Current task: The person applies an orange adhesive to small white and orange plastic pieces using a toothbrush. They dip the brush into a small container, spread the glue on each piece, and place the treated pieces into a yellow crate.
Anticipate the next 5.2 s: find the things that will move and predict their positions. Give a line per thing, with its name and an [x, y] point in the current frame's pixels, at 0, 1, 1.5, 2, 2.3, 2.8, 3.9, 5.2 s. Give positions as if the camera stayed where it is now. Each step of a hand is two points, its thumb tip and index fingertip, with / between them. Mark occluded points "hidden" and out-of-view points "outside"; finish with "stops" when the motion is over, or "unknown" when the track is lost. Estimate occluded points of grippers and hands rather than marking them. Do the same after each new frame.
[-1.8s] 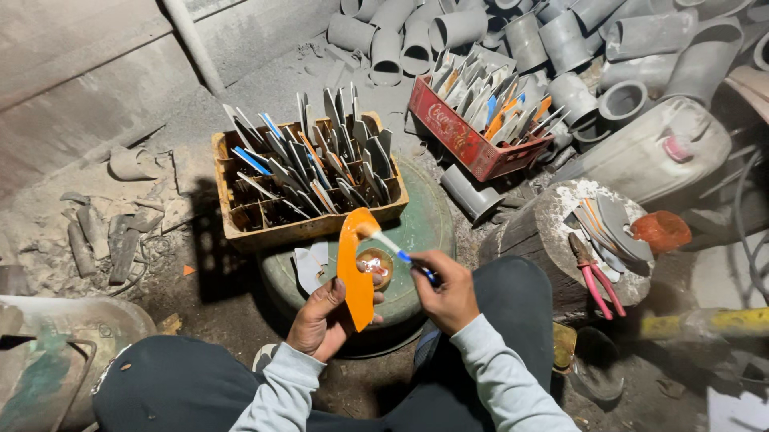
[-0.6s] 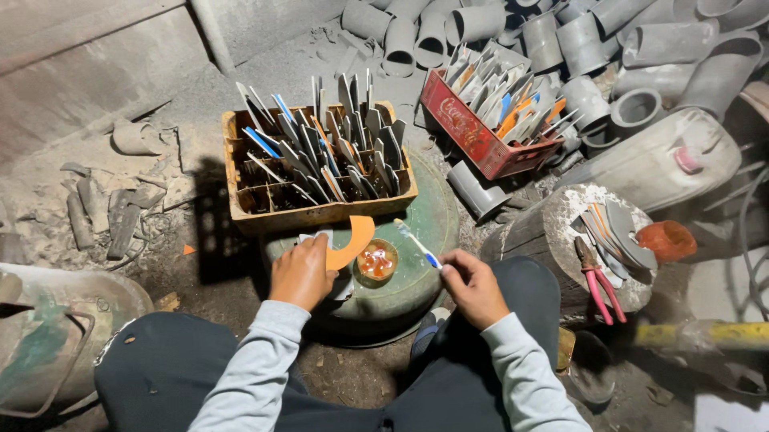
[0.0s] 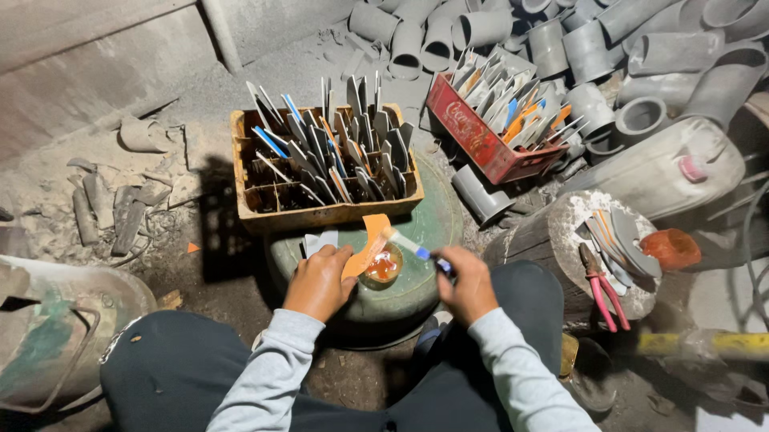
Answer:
blue and white toothbrush: [421, 252] [398, 263] [414, 277] [418, 262] [413, 260] [420, 246] [418, 245] [396, 245]
curved orange plastic piece: [369, 248] [355, 240] [360, 250] [367, 255] [374, 263] [382, 262] [369, 248] [364, 230]
left hand: [351, 282]/[349, 251] [338, 271]/[335, 241] [341, 281]/[339, 249] [343, 285]/[346, 257] [350, 287]/[356, 257] [352, 291]/[362, 258] [354, 281]/[350, 249] [377, 269]/[379, 249]
right hand: [436, 279]/[427, 263] [421, 273]/[409, 258] [432, 289]/[432, 273] [443, 272]/[438, 262] [440, 271]/[432, 256] [446, 258]/[442, 244] [436, 269]/[430, 253] [377, 291]/[381, 252]

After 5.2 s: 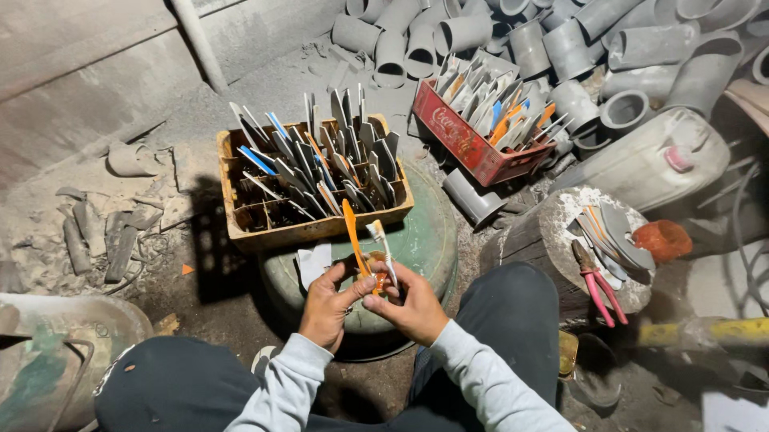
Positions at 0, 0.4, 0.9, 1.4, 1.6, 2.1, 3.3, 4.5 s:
blue and white toothbrush: [388, 257] [400, 257] [418, 319] [396, 258] [388, 272] [391, 275] [392, 266] [407, 270]
curved orange plastic piece: [356, 244] [360, 255] [400, 351] [356, 260] [353, 261] [352, 248] [362, 261] [364, 263]
left hand: [370, 282]/[371, 261] [379, 296]/[374, 258] [371, 365]/[384, 343] [340, 304]/[341, 284] [338, 298]/[335, 283] [340, 285]/[342, 278] [344, 275]/[368, 274] [345, 277]/[373, 275]
right hand: [371, 303]/[374, 264] [383, 307]/[378, 282] [443, 363]/[435, 349] [417, 269]/[414, 255] [408, 277]/[399, 270] [408, 277]/[397, 269] [410, 273]/[407, 261] [428, 282]/[423, 267]

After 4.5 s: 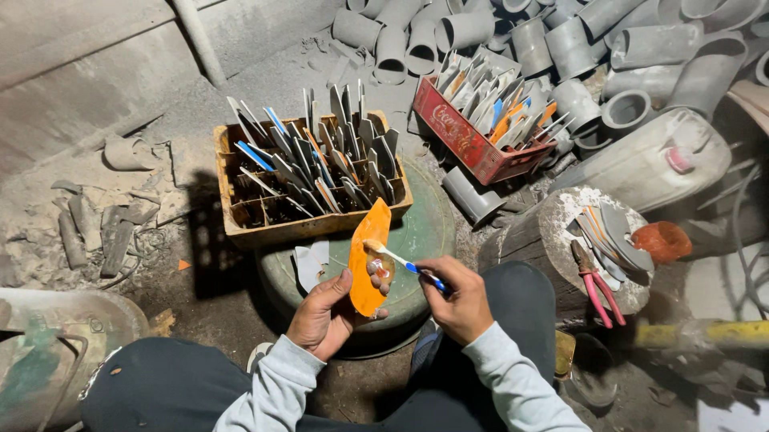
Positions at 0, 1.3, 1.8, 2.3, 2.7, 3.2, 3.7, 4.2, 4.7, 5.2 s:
blue and white toothbrush: [406, 264] [429, 243] [461, 217] [434, 222] [377, 183] [294, 94] [258, 150] [253, 129] [398, 254] [390, 277]
curved orange plastic piece: [363, 257] [369, 267] [378, 267] [372, 261] [359, 225] [285, 151] [273, 173] [269, 171] [275, 182] [275, 182]
left hand: [343, 271]/[372, 269] [349, 280]/[378, 279] [354, 286]/[381, 291] [348, 300]/[373, 291] [352, 281]/[351, 254] [243, 222]/[203, 213] [247, 222]/[244, 211] [287, 240]/[286, 236] [321, 289]/[288, 277] [312, 292]/[301, 295]
right hand: [427, 276]/[422, 261] [448, 255]/[440, 242] [470, 232]/[464, 217] [452, 235]/[445, 223] [371, 217]/[363, 210] [292, 133]/[296, 132] [279, 171]/[275, 149] [273, 157]/[270, 135] [412, 268]/[409, 251] [403, 283]/[403, 276]

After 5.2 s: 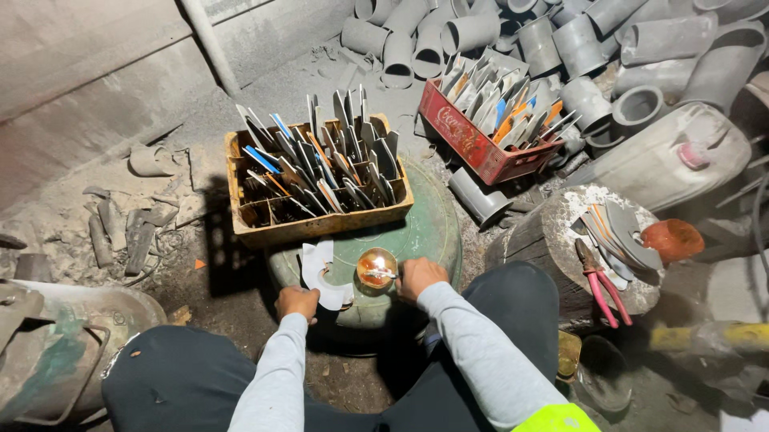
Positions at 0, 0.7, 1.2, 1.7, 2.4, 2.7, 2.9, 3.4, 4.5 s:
blue and white toothbrush: [389, 275] [401, 292] [389, 265] [400, 254] [405, 269] [391, 278] [394, 255] [423, 238] [406, 244]
curved white plastic piece: [317, 278] [301, 267] [337, 262] [344, 260] [335, 253] [333, 250] [334, 252] stops
left hand: [315, 289]/[305, 291] [283, 261]/[294, 270] [317, 261]/[328, 264] [326, 257]/[336, 260] [313, 255]/[326, 257] [310, 253]/[324, 256] [311, 257]/[325, 258] [312, 256]/[327, 256] [316, 252]/[326, 248]
right hand: [401, 281]/[402, 274] [420, 297]/[420, 290] [408, 280]/[404, 268] [412, 273]/[410, 262] [421, 281]/[415, 269] [408, 289]/[400, 275] [414, 275]/[408, 260] [434, 254]/[431, 242] [427, 263]/[420, 249]

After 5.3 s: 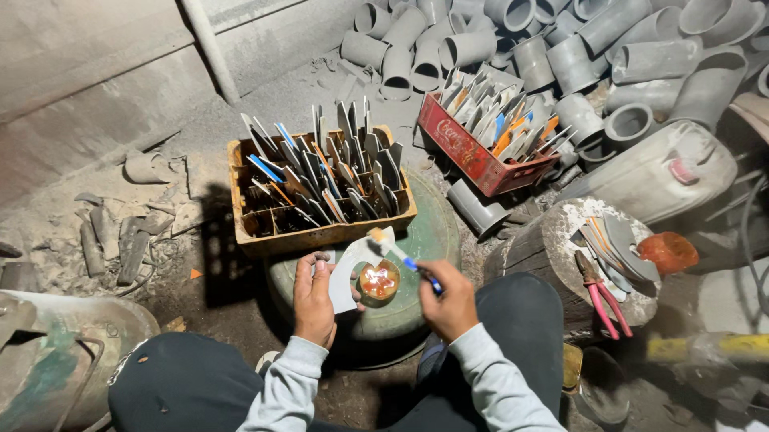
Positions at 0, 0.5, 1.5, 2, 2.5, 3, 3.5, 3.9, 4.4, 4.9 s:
blue and white toothbrush: [405, 259] [422, 260] [428, 257] [419, 249] [391, 276] [414, 297] [401, 286] [398, 298] [431, 258] [431, 259]
curved white plastic piece: [346, 264] [342, 257] [362, 257] [404, 300] [355, 273] [357, 275] [358, 274] [363, 273] [373, 280] [377, 282]
left hand: [322, 262]/[329, 257] [317, 263]/[322, 258] [370, 288]/[355, 242] [342, 319]/[377, 284] [325, 309]/[334, 278] [331, 311]/[339, 277] [333, 311]/[341, 280] [335, 310]/[347, 280] [340, 314]/[355, 282] [341, 317]/[358, 285]
right hand: [427, 281]/[421, 265] [436, 280]/[431, 265] [416, 287]/[413, 291] [430, 264]/[428, 277] [411, 279]/[403, 268] [436, 308]/[434, 295] [424, 298]/[423, 289] [422, 300]/[417, 290] [443, 274]/[439, 264] [448, 277]/[448, 266]

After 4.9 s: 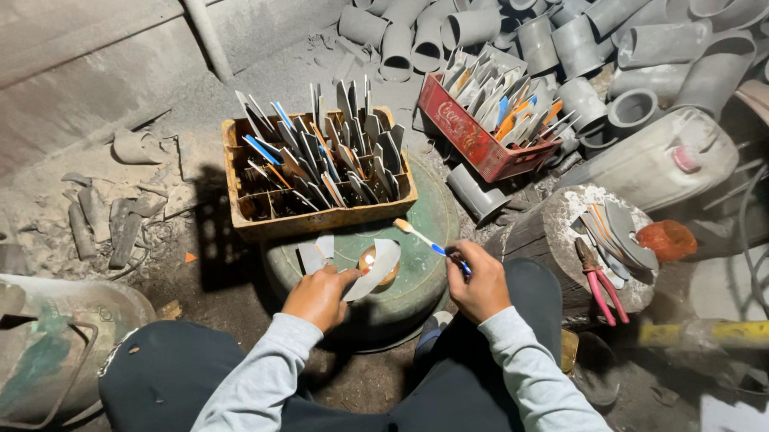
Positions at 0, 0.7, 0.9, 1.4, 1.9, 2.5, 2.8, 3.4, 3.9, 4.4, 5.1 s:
blue and white toothbrush: [434, 246] [415, 258] [439, 245] [434, 251] [421, 258] [443, 219] [429, 232] [428, 233] [423, 233] [423, 234] [382, 268]
curved white plastic piece: [377, 269] [374, 269] [375, 262] [375, 268] [382, 279] [359, 260] [278, 208] [248, 112] [249, 119] [249, 111] [245, 107]
left hand: [340, 303]/[358, 272] [347, 302]/[363, 269] [350, 301]/[360, 269] [350, 306]/[362, 273] [349, 309]/[368, 276] [345, 306]/[341, 250] [240, 234]/[249, 193] [272, 153]/[266, 143] [273, 170]/[266, 161] [271, 144]/[269, 129] [327, 283]/[308, 275]
right hand: [451, 263]/[451, 252] [435, 272]/[434, 257] [448, 261]/[448, 249] [453, 265]/[448, 250] [448, 266]/[444, 253] [452, 242]/[445, 245] [435, 249]/[437, 250] [433, 247]/[434, 250] [427, 247]/[429, 252] [428, 249]/[430, 251] [401, 277]/[391, 264]

